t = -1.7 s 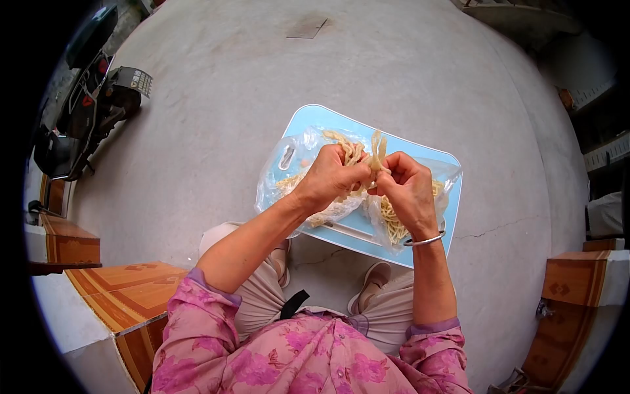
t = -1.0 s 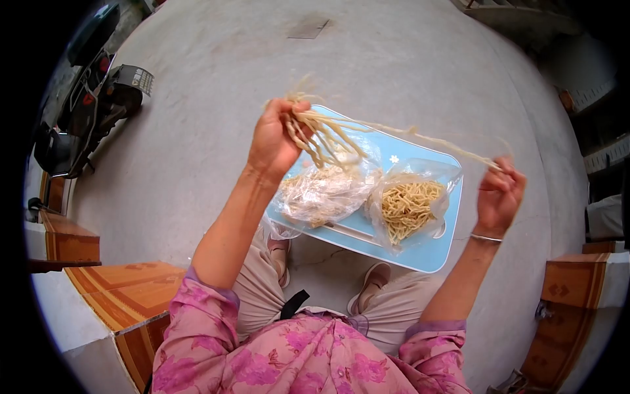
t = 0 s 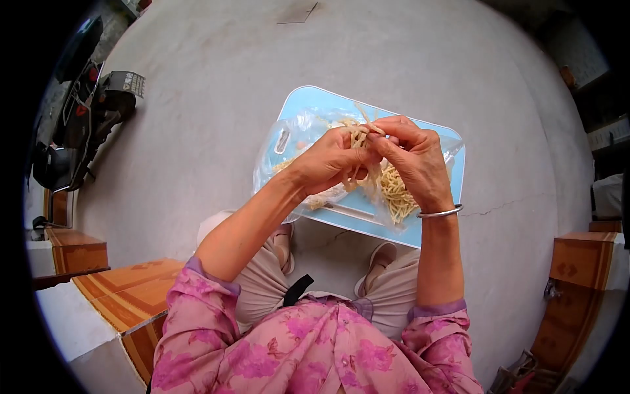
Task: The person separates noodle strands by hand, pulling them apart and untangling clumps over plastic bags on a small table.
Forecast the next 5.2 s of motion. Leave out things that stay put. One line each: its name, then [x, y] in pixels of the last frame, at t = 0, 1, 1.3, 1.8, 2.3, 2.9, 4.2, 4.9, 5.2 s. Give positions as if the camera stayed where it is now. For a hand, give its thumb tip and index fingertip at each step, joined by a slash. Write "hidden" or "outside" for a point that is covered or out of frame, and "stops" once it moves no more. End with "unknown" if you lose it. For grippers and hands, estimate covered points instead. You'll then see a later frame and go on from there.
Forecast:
small bunch of pale noodle strands: [358, 143] [431, 154] [429, 129] [437, 153] hidden hidden hidden hidden hidden
clear plastic bag of loose noodles: [400, 189] [420, 192] [411, 187] [422, 188] [426, 181] [411, 185] [396, 182] stops
clear plastic bag of clumped noodles: [305, 163] [305, 163] [305, 163] [305, 163] [305, 163] [305, 163] [317, 171] [318, 170] [323, 168]
left hand: [376, 151]/[382, 147] [424, 159]/[435, 161] [415, 122]/[419, 129] [428, 157]/[437, 163] [388, 171]/[392, 159] [362, 183]/[368, 164] [284, 178]/[281, 168] [327, 125]/[321, 123] [327, 126]/[328, 124]
right hand: [374, 134]/[368, 127] [464, 169]/[464, 159] [415, 179]/[423, 157] [460, 151]/[460, 153] [479, 169]/[479, 174] [460, 176]/[461, 180] [384, 147]/[386, 141] [378, 143]/[380, 139] [389, 142]/[392, 138]

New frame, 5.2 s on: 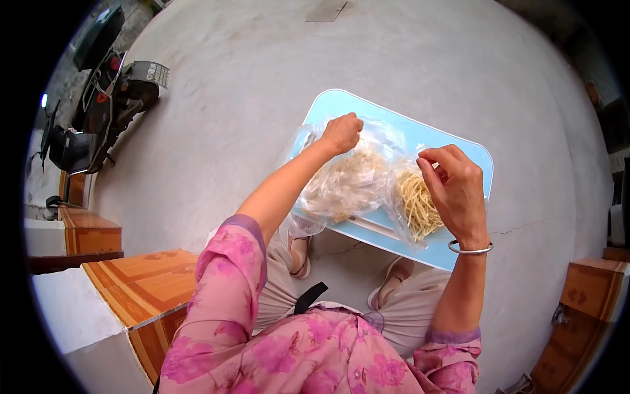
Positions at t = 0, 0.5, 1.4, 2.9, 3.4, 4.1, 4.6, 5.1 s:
long clump of stuck-together noodles: hidden hidden hidden hidden hidden hidden [349, 128] [423, 116]
left hand: [356, 134]/[357, 131] [345, 141]/[350, 138] [357, 165]/[356, 161] [326, 160]/[323, 155] [329, 172]/[327, 163] [330, 166]/[331, 150] [331, 191]/[333, 162] [329, 185]/[329, 170]
right hand: [424, 164]/[427, 160] [446, 169]/[452, 164] [468, 186]/[465, 183] [433, 183]/[430, 184] [333, 179]/[333, 160] [338, 159]/[340, 156] [343, 136]/[356, 130] [466, 94]/[456, 89]

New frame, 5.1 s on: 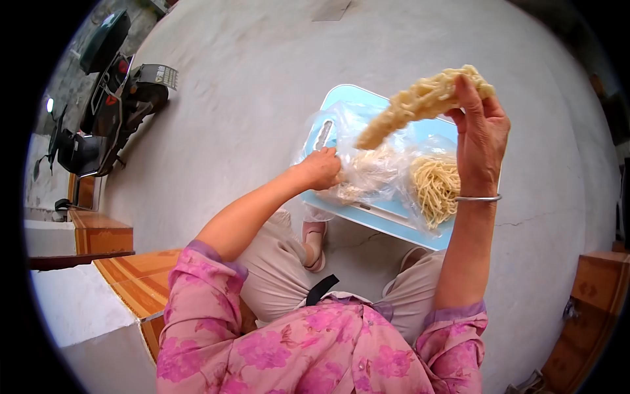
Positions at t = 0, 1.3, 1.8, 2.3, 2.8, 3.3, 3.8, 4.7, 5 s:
clear plastic bag of clumped noodles: [358, 169] [342, 167] [342, 167] [342, 167] [342, 167] [342, 167] [353, 164] [358, 158] [349, 151]
long clump of stuck-together noodles: [425, 100] [405, 152] [392, 147] [389, 151] [394, 145] [427, 142] [420, 142] [439, 143] [440, 143]
left hand: [340, 177]/[340, 162] [397, 144]/[402, 144] [379, 147]/[379, 144] [373, 152]/[374, 148] [364, 140]/[369, 143] [327, 139]/[320, 141] [356, 199]/[358, 168] [345, 145]/[347, 142] [334, 116]/[342, 104]
right hand: [463, 78]/[455, 75] [415, 114]/[405, 123] [397, 125]/[389, 129] [383, 148]/[384, 141] [395, 140]/[389, 133] [430, 130]/[421, 112] [421, 132]/[412, 115] [441, 134]/[432, 115] [443, 133]/[435, 115]

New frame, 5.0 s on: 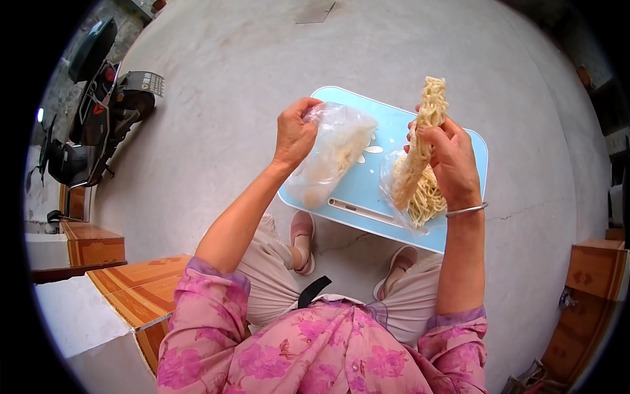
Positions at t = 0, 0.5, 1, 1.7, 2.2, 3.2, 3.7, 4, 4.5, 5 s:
clear plastic bag of clumped noodles: [331, 153] [326, 163] [303, 164] stops
long clump of stuck-together noodles: [422, 141] [418, 142] [380, 151] [500, 127] [383, 143] [398, 144] [400, 138] [468, 141] [457, 137] [409, 146]
handful of long pale noodle strands: hidden hidden hidden [237, 103] [338, 125] [362, 138] [361, 142] [338, 96] [349, 122] [373, 144]
left hand: [316, 119]/[323, 106] [328, 217]/[330, 198] [368, 150]/[371, 149] [226, 85]/[226, 98] [355, 127]/[358, 126] [368, 148]/[373, 154] [351, 131]/[365, 141] [265, 95]/[268, 93] [339, 107]/[344, 114] [387, 146]/[390, 150]
right hand: [424, 130]/[416, 113] [417, 129]/[411, 114] [377, 137]/[374, 132] [505, 120]/[501, 116] [387, 122]/[375, 121] [374, 138]/[377, 137] [381, 135]/[386, 133] [467, 121]/[465, 115] [438, 122]/[442, 120] [398, 119]/[393, 124]

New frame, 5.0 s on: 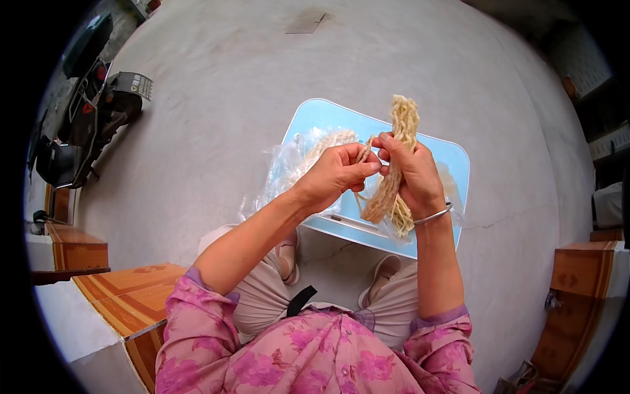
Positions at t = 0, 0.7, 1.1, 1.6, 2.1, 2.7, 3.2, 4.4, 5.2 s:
long clump of stuck-together noodles: [397, 160] [380, 165] [377, 155] [468, 140] [378, 151] [399, 142] [525, 173] [503, 158] [385, 148]
handful of long pale noodle strands: [363, 158] [352, 156] [335, 142] [268, 107] [344, 147] [350, 144] [284, 103] [302, 129] [342, 137]
left hand: [377, 160]/[379, 163] [370, 147]/[376, 157] [331, 119]/[336, 127] [255, 83]/[252, 95] [370, 149]/[364, 151] [355, 125]/[367, 127] [269, 88]/[278, 96] [293, 95]/[299, 109] [349, 121]/[356, 124]
right hand: [387, 135]/[382, 138] [382, 132]/[356, 143] [379, 139]/[375, 141] [482, 130]/[474, 126] [385, 134]/[370, 136] [407, 125]/[396, 129] [533, 159]/[524, 153] [518, 144]/[508, 140] [389, 132]/[382, 127]

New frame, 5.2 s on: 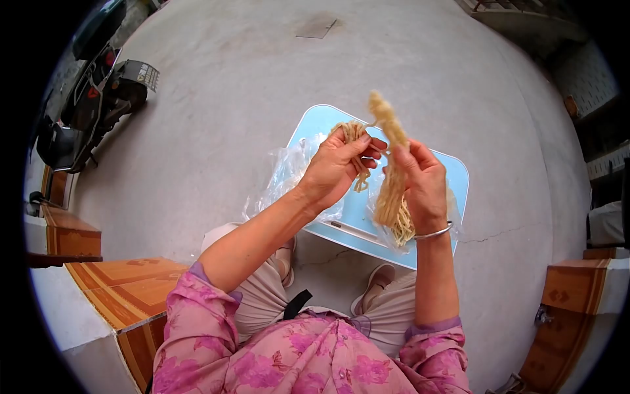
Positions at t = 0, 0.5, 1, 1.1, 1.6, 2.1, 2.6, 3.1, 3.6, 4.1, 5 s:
long clump of stuck-together noodles: [396, 160] [505, 174] [399, 160] [394, 160] [410, 158] [490, 171] [389, 160] [412, 153] [513, 181] [390, 159] [418, 161]
handful of long pale noodle strands: [355, 146] [289, 100] [365, 152] [365, 152] [356, 140] [294, 108] [358, 150] [363, 143] [271, 95] [360, 154] [358, 153]
left hand: [364, 131]/[370, 134] [283, 78]/[288, 84] [394, 157]/[385, 157] [392, 159]/[384, 159] [359, 123]/[360, 126] [269, 70]/[280, 71] [386, 153]/[384, 149] [368, 131]/[374, 138] [255, 75]/[249, 84] [386, 158]/[384, 152] [352, 129]/[347, 138]
right hand: [401, 145]/[394, 139] [517, 165]/[511, 162] [412, 147]/[399, 139] [407, 149]/[394, 141] [426, 144]/[414, 143] [504, 159]/[495, 153] [403, 147]/[392, 135] [427, 143]/[419, 134] [520, 176]/[516, 168] [407, 149]/[396, 133] [431, 148]/[422, 141]

